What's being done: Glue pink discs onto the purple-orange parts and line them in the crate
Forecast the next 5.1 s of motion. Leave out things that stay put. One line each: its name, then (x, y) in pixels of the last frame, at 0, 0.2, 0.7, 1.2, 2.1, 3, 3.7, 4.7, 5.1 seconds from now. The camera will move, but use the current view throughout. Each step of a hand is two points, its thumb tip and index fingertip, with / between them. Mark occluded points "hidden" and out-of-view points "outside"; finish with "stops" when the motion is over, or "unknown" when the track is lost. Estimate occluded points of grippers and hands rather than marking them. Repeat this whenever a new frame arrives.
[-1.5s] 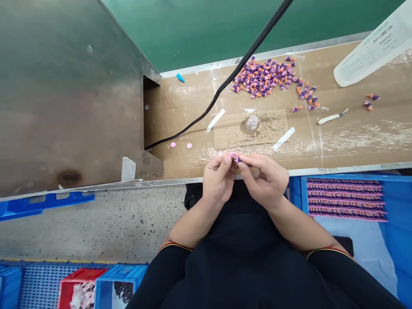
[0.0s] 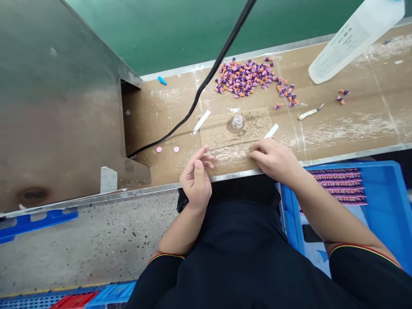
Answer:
pile of purple-orange parts: (246, 76) (246, 76) (246, 76) (246, 76) (246, 76) (255, 78) (268, 85) (272, 86) (272, 88)
left hand: (197, 160)/(203, 149) (190, 166)/(197, 158) (238, 151)/(240, 150) (257, 147)/(256, 148) (218, 153)/(219, 149) (119, 212)/(123, 207) (156, 183)/(162, 178) (238, 95)/(227, 77) (260, 113)/(265, 73)
right hand: (258, 152)/(250, 157) (255, 157)/(247, 151) (336, 192)/(339, 194) (311, 211)/(308, 211) (335, 196)/(332, 198) (212, 82)/(216, 65) (220, 75)/(222, 62) (305, 34)/(280, 50) (291, 47)/(272, 53)

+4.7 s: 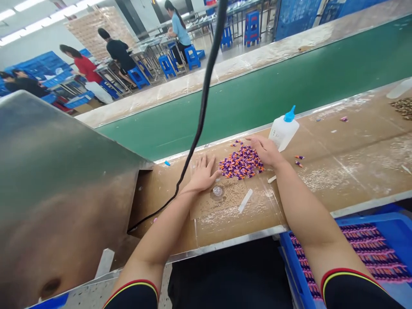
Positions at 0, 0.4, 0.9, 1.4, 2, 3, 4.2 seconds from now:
pile of purple-orange parts: (242, 162) (245, 162) (246, 161) (248, 164) (249, 163) (247, 163) (247, 169)
left hand: (220, 169)/(213, 156) (237, 182)/(238, 151) (241, 176)/(245, 146) (236, 183)/(249, 150) (243, 176)/(249, 144) (236, 180)/(247, 147) (244, 189)/(253, 153)
right hand: (250, 137)/(243, 140) (246, 142)/(240, 140) (242, 144)/(237, 139) (244, 144)/(240, 141) (246, 141)/(242, 136) (240, 149)/(239, 139) (240, 147)/(238, 141)

